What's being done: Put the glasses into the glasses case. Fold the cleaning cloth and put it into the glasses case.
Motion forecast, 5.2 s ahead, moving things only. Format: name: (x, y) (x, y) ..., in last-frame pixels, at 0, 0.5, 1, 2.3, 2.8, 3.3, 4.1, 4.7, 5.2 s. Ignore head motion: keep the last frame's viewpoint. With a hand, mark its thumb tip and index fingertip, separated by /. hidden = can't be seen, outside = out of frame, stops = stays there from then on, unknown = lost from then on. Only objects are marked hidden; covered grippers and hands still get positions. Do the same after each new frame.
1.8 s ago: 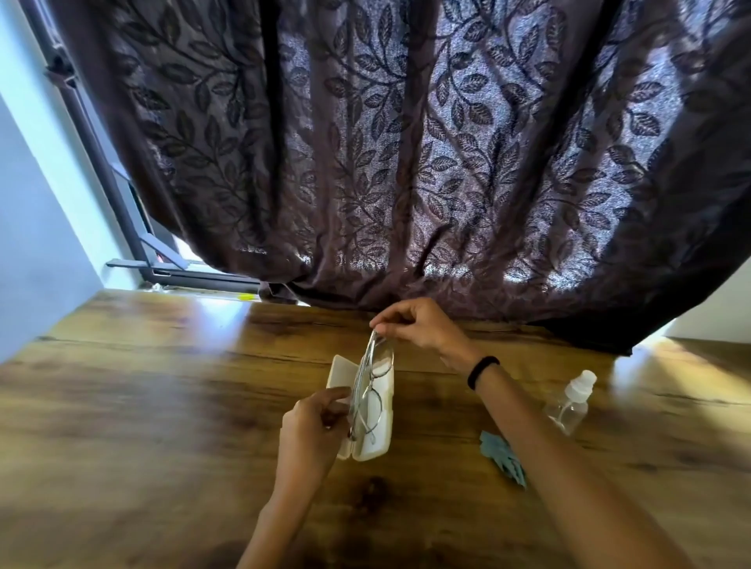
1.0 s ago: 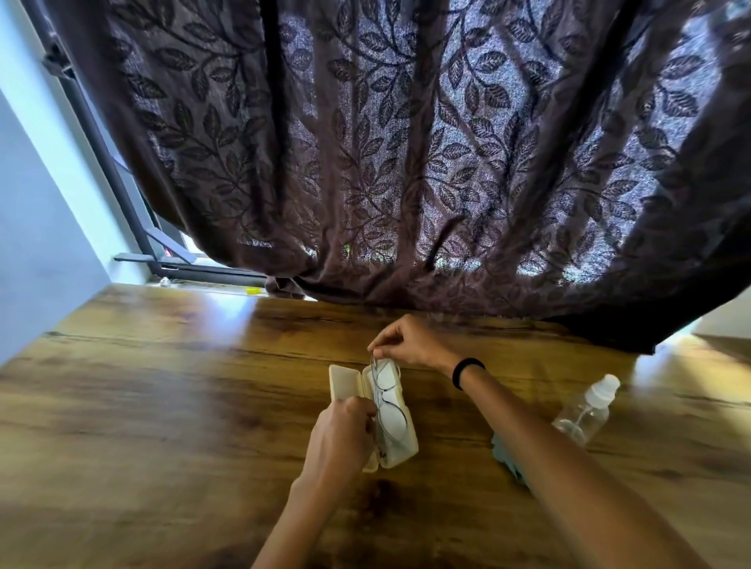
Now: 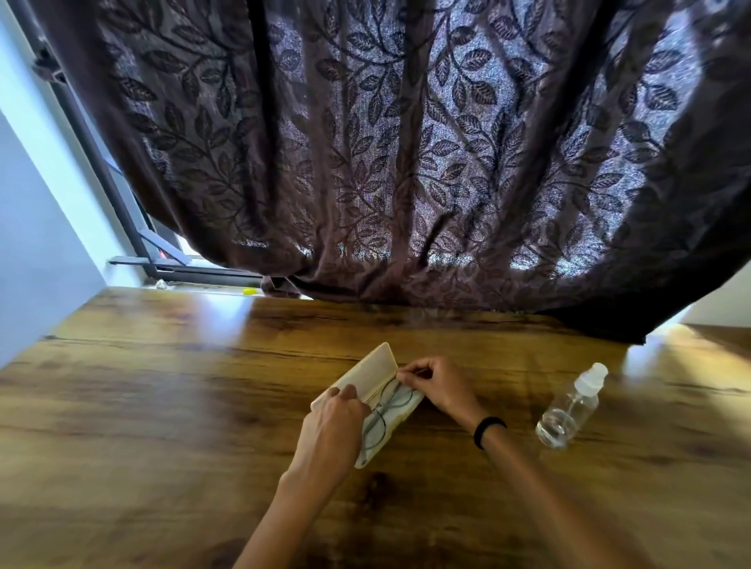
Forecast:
thin-framed eyeglasses: (384, 414) (382, 413) (372, 403) (364, 409) stops
teal cleaning cloth: hidden hidden hidden (501, 454) (471, 405) (472, 416) (469, 422) (467, 366) (477, 359)
left hand: (365, 424)/(376, 397) (358, 422)/(371, 391) (360, 426)/(369, 393) (472, 437)/(477, 416) (441, 380)/(439, 376) (483, 398)/(472, 368) (465, 380)/(468, 373) (410, 314)/(414, 316) (417, 310)/(419, 320)
right hand: (395, 374)/(397, 373) (393, 370)/(392, 367) (381, 352)/(379, 354) (489, 421)/(486, 416) (500, 392)/(493, 391) (481, 381)/(469, 366) (486, 377)/(478, 360) (527, 337)/(523, 342) (530, 327)/(528, 334)

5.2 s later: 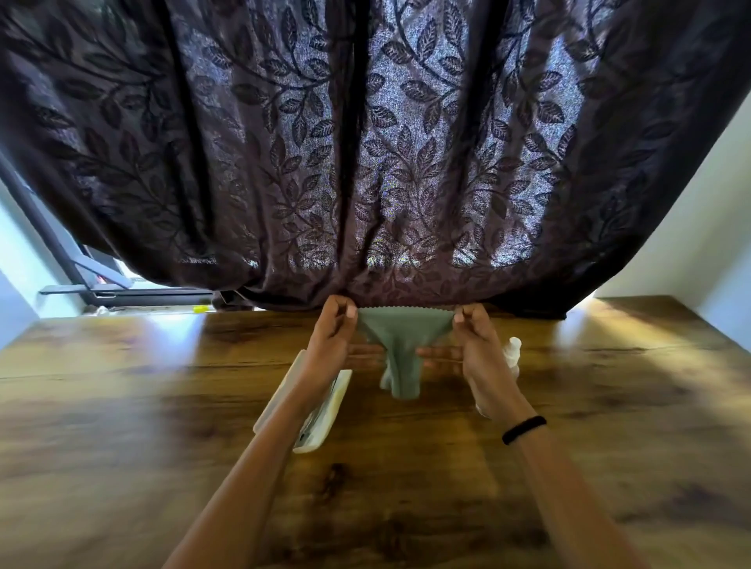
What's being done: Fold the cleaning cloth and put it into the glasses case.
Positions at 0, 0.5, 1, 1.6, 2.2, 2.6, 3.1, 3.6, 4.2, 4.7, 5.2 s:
teal cleaning cloth: (404, 345) (401, 330) (406, 430) (402, 424) (402, 420) (405, 420) (403, 420) (401, 420) (403, 434) (406, 423) (413, 424)
left hand: (355, 308)/(357, 317) (353, 306)/(352, 313) (365, 433)/(369, 432) (365, 388)/(363, 390) (357, 398)/(359, 388) (377, 423)/(377, 399) (375, 438)/(382, 426) (365, 450)/(377, 417) (364, 462)/(376, 429) (363, 405)/(371, 397) (396, 418)/(399, 407)
right hand: (454, 313)/(452, 319) (449, 314)/(448, 324) (459, 439)/(454, 447) (434, 404)/(431, 406) (435, 392)/(440, 382) (441, 406)/(441, 404) (431, 388)/(434, 394) (435, 441)/(430, 429) (449, 444)/(440, 440) (440, 402)/(436, 410) (439, 411)/(431, 395)

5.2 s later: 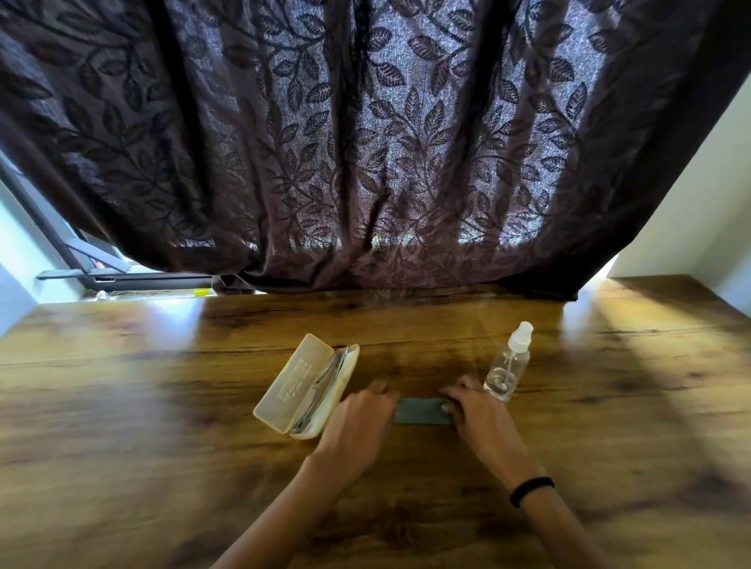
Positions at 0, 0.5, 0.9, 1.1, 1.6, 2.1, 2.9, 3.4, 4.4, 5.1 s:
translucent cream glasses case: (307, 386) (307, 386) (307, 386) (307, 386) (307, 386) (307, 386) (310, 390) (307, 390) (333, 395) (341, 395)
teal cleaning cloth: (418, 411) (409, 409) (370, 408) (379, 409) (391, 408) (379, 403) (307, 371) (320, 381) (341, 386) hidden
left hand: (400, 405)/(403, 394) (393, 421)/(400, 400) (358, 414)/(366, 391) (369, 415)/(375, 390) (379, 413)/(387, 385) (364, 410)/(363, 370) (296, 373)/(297, 357) (287, 357)/(291, 351) (327, 382)/(316, 359) (362, 382)/(330, 354)
right hand: (445, 397)/(437, 381) (435, 399)/(439, 396) (367, 380)/(368, 381) (386, 379)/(376, 372) (398, 395)/(406, 395) (385, 397)/(392, 394) (307, 349)/(311, 345) (324, 360)/(324, 353) (348, 391)/(347, 362) (363, 383)/(362, 361)

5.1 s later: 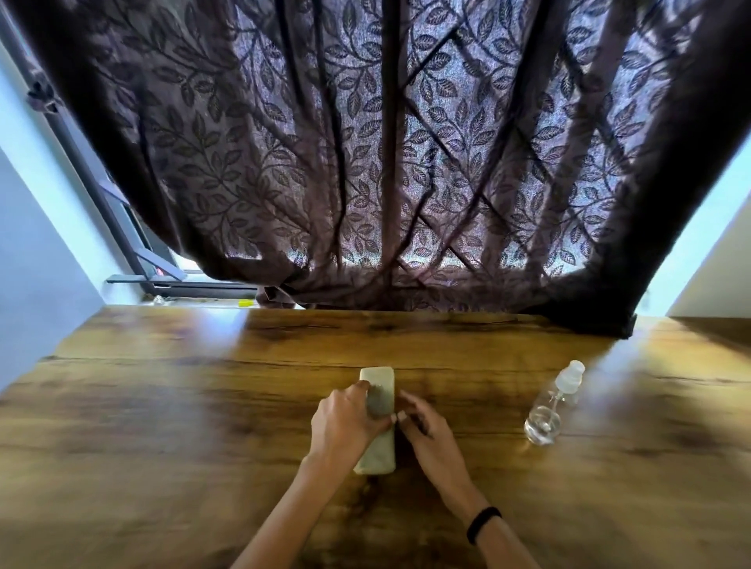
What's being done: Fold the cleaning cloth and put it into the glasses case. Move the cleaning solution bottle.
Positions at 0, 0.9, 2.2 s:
clear spray bottle with white top: (554, 405) (554, 405) (418, 337)
left hand: (397, 407)/(366, 375) (433, 386)/(410, 349) (422, 352)/(408, 319)
right hand: (398, 409)/(398, 386) (460, 400)/(460, 378) (417, 358)/(417, 337)

